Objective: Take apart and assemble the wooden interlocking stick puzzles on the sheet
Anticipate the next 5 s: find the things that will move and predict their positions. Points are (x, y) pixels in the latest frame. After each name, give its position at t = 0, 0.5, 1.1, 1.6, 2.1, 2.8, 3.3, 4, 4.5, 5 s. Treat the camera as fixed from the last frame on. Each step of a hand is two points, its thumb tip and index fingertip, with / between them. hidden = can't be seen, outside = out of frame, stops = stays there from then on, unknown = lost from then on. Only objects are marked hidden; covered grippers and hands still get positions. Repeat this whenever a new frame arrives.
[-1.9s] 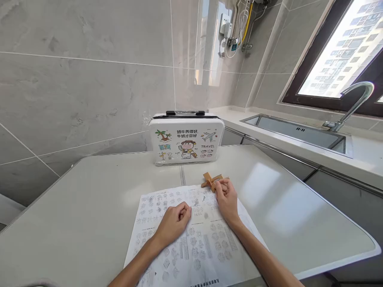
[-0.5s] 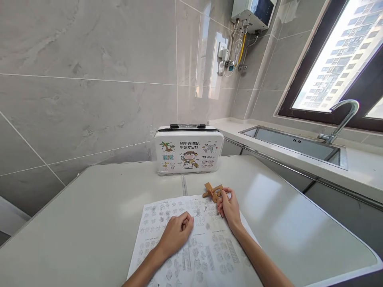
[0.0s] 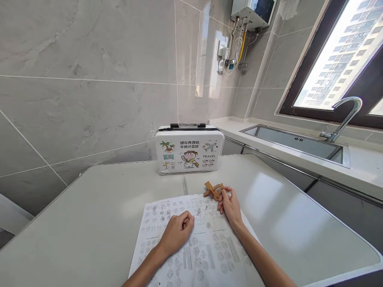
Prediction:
small light wooden burr puzzle: (219, 191) (226, 185) (204, 199) (193, 215) (192, 212) (195, 215) (192, 214) (190, 213) (191, 213) (187, 207)
left hand: (195, 217)/(190, 229) (196, 217)/(190, 230) (192, 210)/(193, 217) (201, 223)/(201, 214) (198, 216)/(197, 208) (203, 229)/(195, 204) (200, 222)/(194, 205) (198, 221)/(191, 203) (198, 220)/(192, 203) (190, 208)/(182, 194)
right hand: (222, 189)/(222, 190) (225, 189)/(225, 188) (213, 196)/(212, 204) (201, 215)/(201, 218) (200, 212)/(199, 213) (203, 216)/(200, 221) (198, 215)/(200, 213) (199, 216)/(195, 207) (200, 211)/(196, 210) (199, 211)/(198, 209)

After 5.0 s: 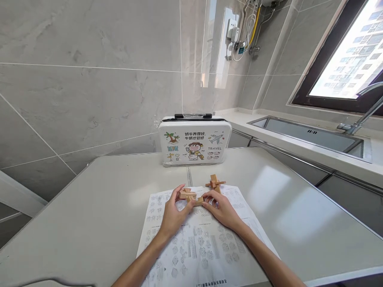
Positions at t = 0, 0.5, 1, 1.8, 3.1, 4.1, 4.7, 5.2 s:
small light wooden burr puzzle: (190, 198) (192, 199) (193, 202) (193, 202) (194, 205) (178, 200) (167, 193) (162, 194)
left hand: (194, 199)/(186, 185) (200, 207)/(191, 188) (198, 209)/(190, 191) (193, 211)/(187, 197) (195, 217)/(192, 195) (182, 199)/(182, 195) (171, 191)/(168, 185) (191, 207)/(195, 204)
right hand: (203, 202)/(202, 200) (201, 207)/(199, 199) (203, 201)/(201, 201) (205, 200)/(207, 200) (205, 210)/(201, 205) (205, 214)/(196, 201) (206, 213)/(197, 203) (206, 207)/(198, 201)

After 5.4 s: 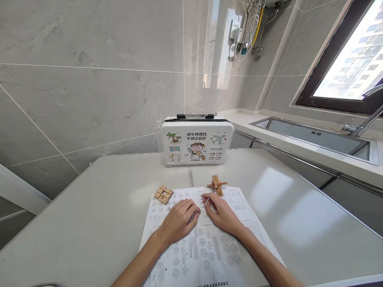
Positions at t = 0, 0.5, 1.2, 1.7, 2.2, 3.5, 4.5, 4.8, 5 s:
brown wooden cross puzzle: (217, 185) (217, 185) (217, 185) (216, 184) (215, 183) (199, 206) (198, 207) stops
left hand: (196, 214)/(201, 215) (198, 215)/(201, 219) (198, 216)/(200, 219) (198, 216)/(201, 219) (198, 216)/(201, 219) (204, 221)/(196, 191) (208, 227)/(200, 192) (208, 225)/(198, 191) (206, 222)/(198, 191)
right hand: (208, 206)/(201, 199) (209, 204)/(203, 198) (209, 202)/(207, 186) (211, 200)/(214, 178) (213, 197)/(212, 181) (207, 201)/(204, 204) (208, 202)/(204, 202) (209, 199)/(202, 201) (205, 209)/(201, 202)

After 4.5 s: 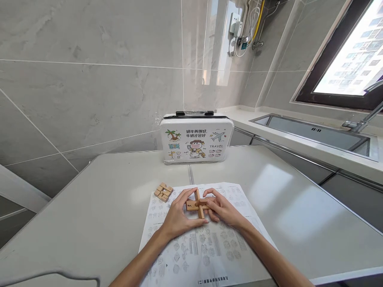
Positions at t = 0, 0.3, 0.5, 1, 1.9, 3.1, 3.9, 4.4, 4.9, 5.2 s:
notched brown wooden slat: hidden hidden hidden hidden hidden (201, 212) (202, 203) (197, 206) (196, 210) (197, 214)
slotted brown wooden slat: hidden hidden hidden hidden hidden (193, 201) (190, 199) (194, 202) (195, 204) (197, 209)
left hand: (208, 223)/(200, 190) (207, 221)/(198, 188) (205, 218)/(197, 188) (207, 221)/(200, 190) (208, 218)/(199, 192) (190, 192)/(190, 195) (184, 188)/(186, 190) (189, 192)/(189, 192) (192, 193)/(191, 194) (195, 197)/(193, 198)
right hand: (207, 199)/(204, 199) (209, 196)/(202, 198) (205, 205)/(200, 199) (205, 203)/(201, 203) (203, 203)/(202, 203) (208, 202)/(207, 205) (209, 192)/(207, 195) (209, 197)/(206, 198) (204, 205)/(200, 199) (198, 217)/(200, 207)

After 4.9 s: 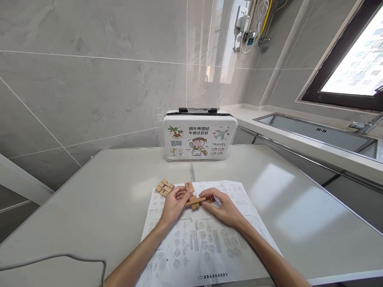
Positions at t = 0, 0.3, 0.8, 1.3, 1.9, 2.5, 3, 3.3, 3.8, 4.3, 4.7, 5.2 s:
notched brown wooden slat: (197, 206) (198, 211) (203, 207) (202, 203) (203, 201) (200, 199) (206, 201) (206, 201) (208, 206) (205, 209) (208, 212) (188, 194)
notched brown wooden slat: (190, 189) (193, 191) (191, 193) (192, 194) (191, 193) (187, 191) (190, 200) (199, 203) (204, 219) (205, 219) (205, 221) (191, 201)
slotted brown wooden slat: (196, 201) (197, 206) (199, 204) (203, 206) (208, 205) (213, 204) (211, 187) (208, 191) (205, 197) (205, 201) (210, 204) (185, 189)
left hand: (193, 190)/(191, 191) (196, 194)/(194, 195) (196, 194)/(193, 201) (198, 197)/(197, 200) (197, 195)/(196, 201) (192, 191)/(190, 197) (193, 190)/(194, 197) (201, 206)/(202, 204) (210, 224)/(200, 224) (210, 221)/(206, 204) (212, 230)/(212, 203) (194, 200)/(187, 188)
right hand: (204, 202)/(201, 197) (199, 214)/(201, 204) (204, 208)/(203, 200) (205, 213)/(205, 201) (209, 203)/(208, 201) (210, 201)/(208, 195) (215, 187)/(211, 183) (213, 190)/(208, 188) (209, 195)/(203, 194) (209, 195)/(201, 195) (210, 192)/(204, 187) (211, 191)/(209, 186)

